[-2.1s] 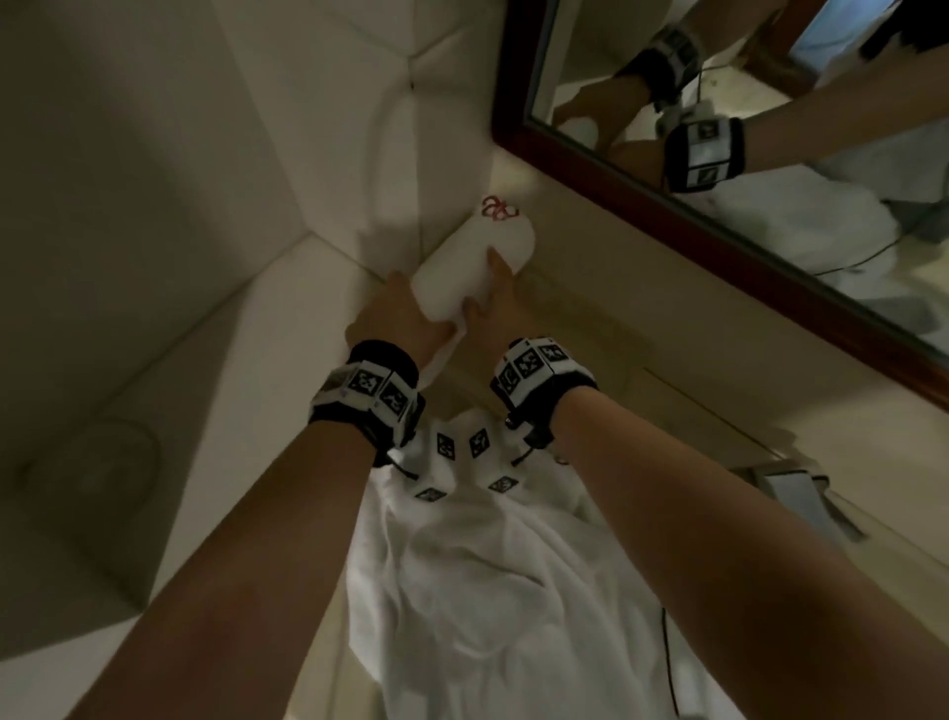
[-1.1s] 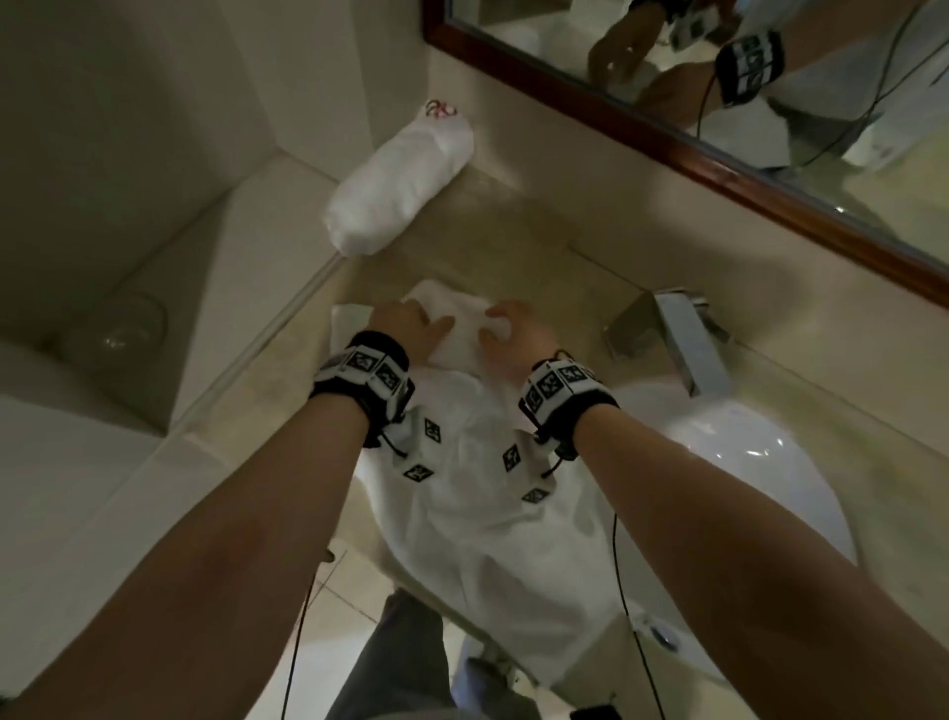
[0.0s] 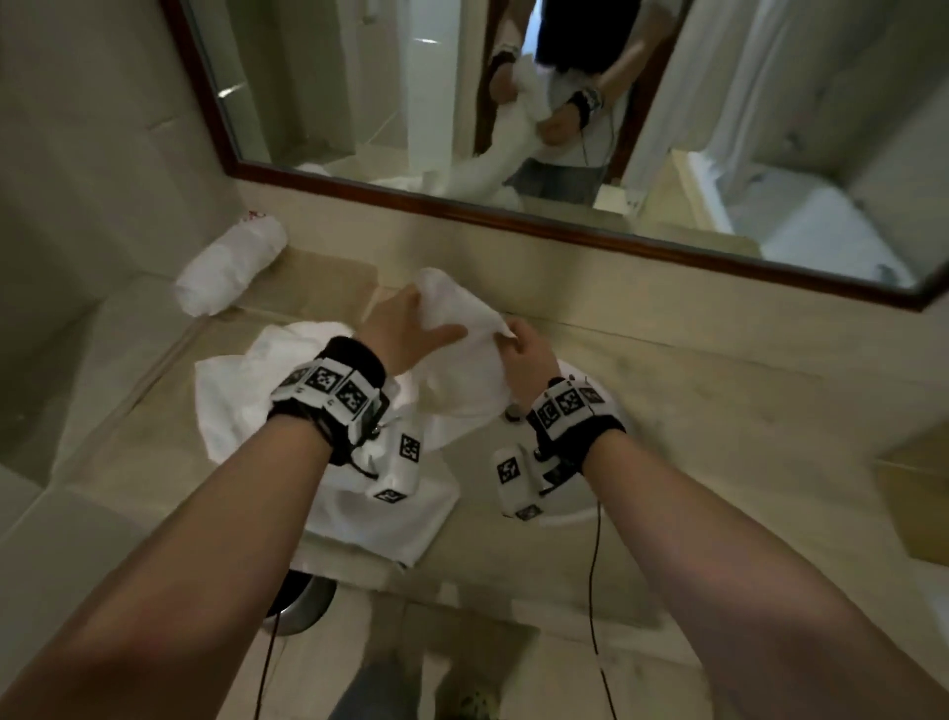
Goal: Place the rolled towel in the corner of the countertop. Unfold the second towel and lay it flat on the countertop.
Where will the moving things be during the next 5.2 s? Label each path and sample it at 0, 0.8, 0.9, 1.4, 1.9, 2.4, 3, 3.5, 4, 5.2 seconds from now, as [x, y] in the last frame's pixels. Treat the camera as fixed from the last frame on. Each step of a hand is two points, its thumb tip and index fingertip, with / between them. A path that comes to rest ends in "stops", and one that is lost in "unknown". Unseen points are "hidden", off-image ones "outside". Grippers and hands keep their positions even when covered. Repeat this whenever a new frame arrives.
white towel with red logo: [449, 364] [663, 456] [706, 461] [879, 552] [749, 523] [707, 510] [696, 531] [708, 521] [693, 489] [705, 472]
left hand: [467, 324]/[428, 302] [675, 443]/[665, 393] [692, 397]/[678, 389] outside [848, 375]/[818, 379] [722, 383]/[716, 370] [666, 424]/[651, 423] [686, 431]/[670, 431] [693, 388]/[678, 351] [738, 597]/[726, 604]
right hand: [498, 332]/[488, 335] [880, 458]/[844, 446] outside outside [853, 474]/[855, 519] [720, 456]/[724, 432] [793, 417]/[786, 421] [821, 402]/[816, 405] [799, 402]/[819, 379] [791, 567]/[797, 578]

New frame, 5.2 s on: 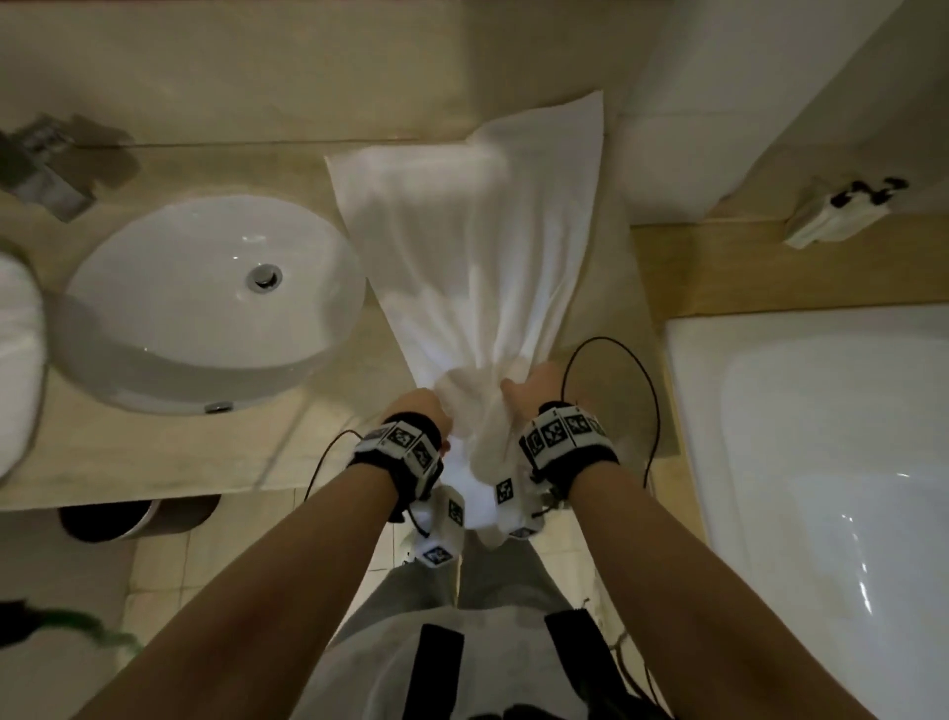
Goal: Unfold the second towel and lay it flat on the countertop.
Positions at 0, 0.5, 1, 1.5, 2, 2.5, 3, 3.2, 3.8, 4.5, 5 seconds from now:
white towel with red logo: [474, 290] [467, 312] [470, 347] [476, 324] [483, 316] [480, 302] [487, 302] [493, 314] [507, 313] [505, 317] [479, 315]
left hand: [448, 426]/[439, 436] [402, 413]/[392, 414] [318, 420]/[286, 408] [408, 370]/[407, 335] [410, 220]/[396, 195] [414, 192]/[393, 168] [433, 207]/[446, 158] [490, 209]/[502, 181] [607, 189]/[621, 181] [606, 167]/[599, 165] unknown
right hand: [505, 380]/[519, 388] [547, 416]/[553, 419] [694, 454]/[699, 449] [556, 377]/[564, 348] [539, 228]/[551, 196] [537, 190]/[553, 166] [580, 176]/[599, 163] [605, 177]/[615, 172] [629, 267]/[645, 276] [639, 321]/[637, 338] [612, 308]/[611, 321]

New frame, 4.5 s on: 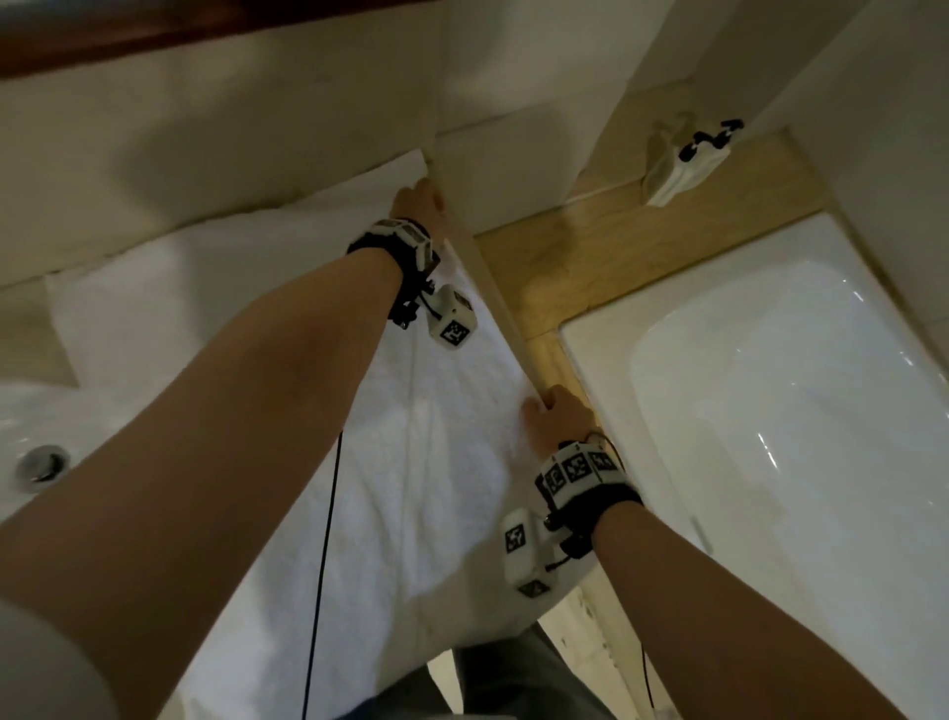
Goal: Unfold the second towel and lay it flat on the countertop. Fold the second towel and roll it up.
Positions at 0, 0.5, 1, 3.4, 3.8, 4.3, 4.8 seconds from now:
white towel with red logo: [378, 438] [337, 477] [236, 509] [318, 457] [314, 453] [306, 455] [310, 464]
right hand: [533, 398]/[537, 418] [497, 414]/[501, 431] [226, 527]/[243, 552] [304, 244]/[314, 228] [288, 232]/[287, 221] [312, 252]/[291, 246] [303, 274]/[329, 279]

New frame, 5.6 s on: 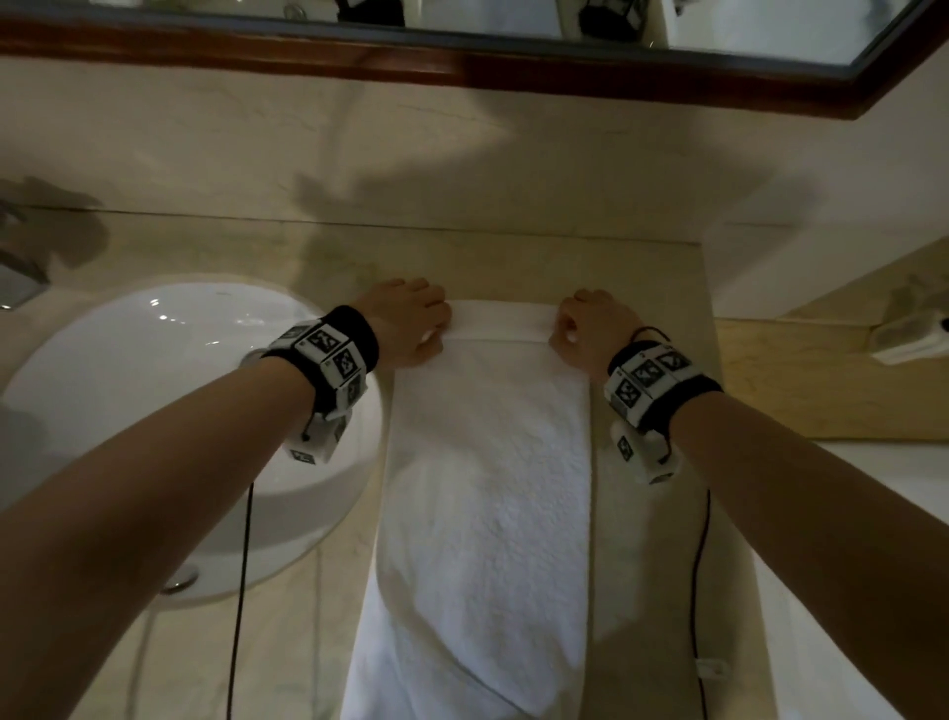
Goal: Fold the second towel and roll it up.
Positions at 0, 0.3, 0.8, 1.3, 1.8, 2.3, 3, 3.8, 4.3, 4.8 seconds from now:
white towel with red logo: [486, 497] [483, 494] [480, 517] [479, 526] [476, 541] [487, 540] [490, 533] [504, 536] [507, 545] [508, 544]
left hand: [433, 339]/[430, 330] [434, 318]/[433, 288] [417, 369]/[412, 365] [426, 358]/[430, 332] [428, 383]/[432, 341] [442, 384]/[438, 352] [455, 380]/[459, 346] [487, 507]/[489, 491] [495, 621]/[521, 557] outside/[531, 707]
right hand: [558, 327]/[564, 321] [562, 320]/[561, 303] [555, 367]/[560, 357] [565, 365]/[563, 348] [550, 402]/[562, 362] [564, 404]/[561, 370] [550, 393]/[554, 358] [545, 406]/[544, 366] [553, 409]/[543, 370] [547, 414]/[544, 365]

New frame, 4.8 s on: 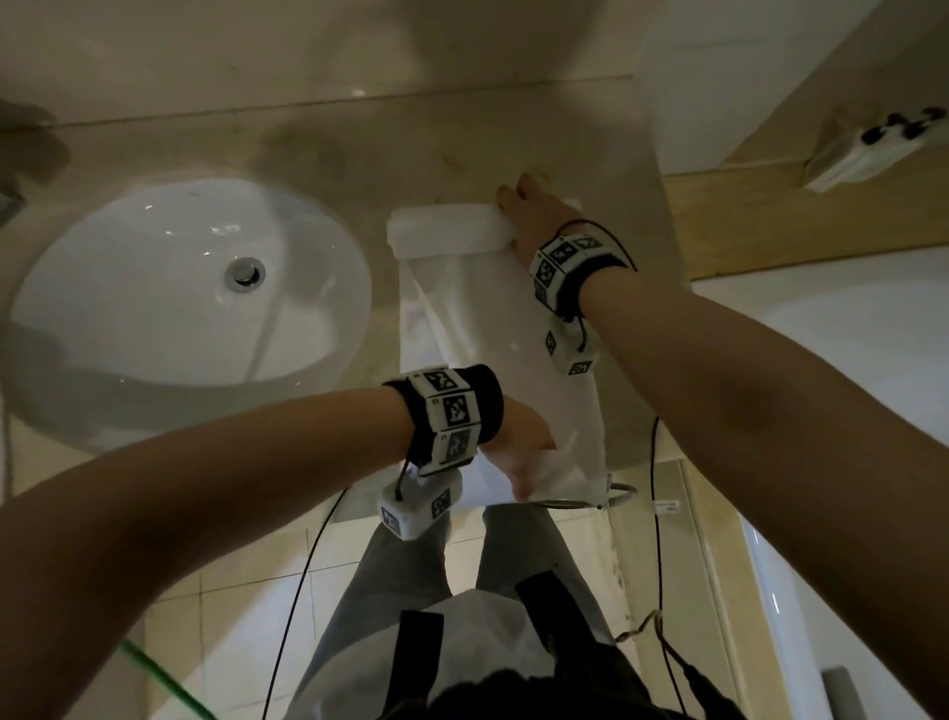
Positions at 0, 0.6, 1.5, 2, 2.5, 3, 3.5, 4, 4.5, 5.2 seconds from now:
white towel with red logo: [497, 341] [491, 354] [492, 351] [498, 355] [510, 344] [510, 342] [521, 329] [495, 299] [503, 306] [498, 307]
left hand: [532, 491]/[536, 457] [493, 354]/[488, 361] [458, 235]/[466, 197] [457, 247]/[449, 215] [463, 257]/[456, 230] [470, 270]/[455, 232] [481, 284]/[460, 255] [629, 378]/[609, 359] [642, 396]/[632, 386] [620, 427]/[630, 407]
right hand: [513, 234]/[503, 194] [517, 226]/[509, 191] [529, 253]/[530, 214] [539, 254]/[540, 214] [539, 251]/[538, 207] [541, 267]/[536, 233] [544, 277]/[533, 232] [524, 253]/[515, 213] [526, 253]/[512, 213] [528, 258]/[520, 221]

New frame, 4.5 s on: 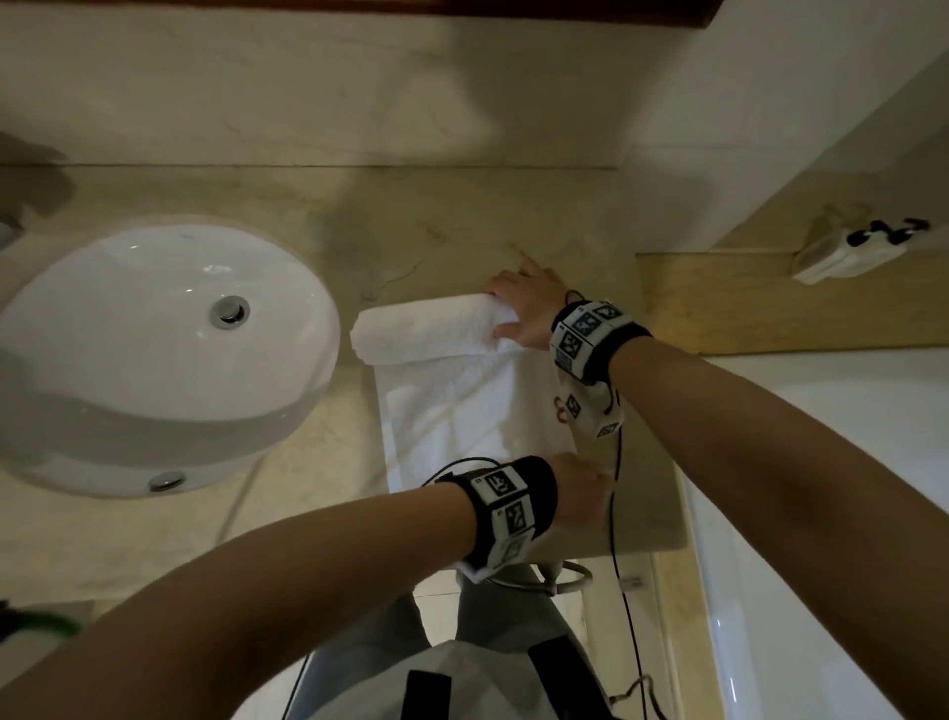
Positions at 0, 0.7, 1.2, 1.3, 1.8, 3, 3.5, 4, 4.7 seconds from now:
white towel with red logo: [463, 379] [458, 379] [467, 399] [466, 406] [470, 403] [473, 391] [466, 391] [466, 412] [16, 355]
left hand: [590, 488]/[585, 474] [565, 517]/[580, 495] [432, 370]/[419, 320] [420, 390]/[411, 343] [428, 387]/[425, 354] [441, 395]/[430, 354] [441, 391]/[435, 376] [439, 439]/[423, 400] outside
right hand: [491, 329]/[483, 289] [493, 334]/[490, 297] [513, 372]/[501, 337] [506, 390]/[501, 352] [511, 383]/[509, 333] [496, 385]/[497, 349] [490, 406]/[498, 382] [492, 438]/[491, 391] [65, 382]/[90, 308]

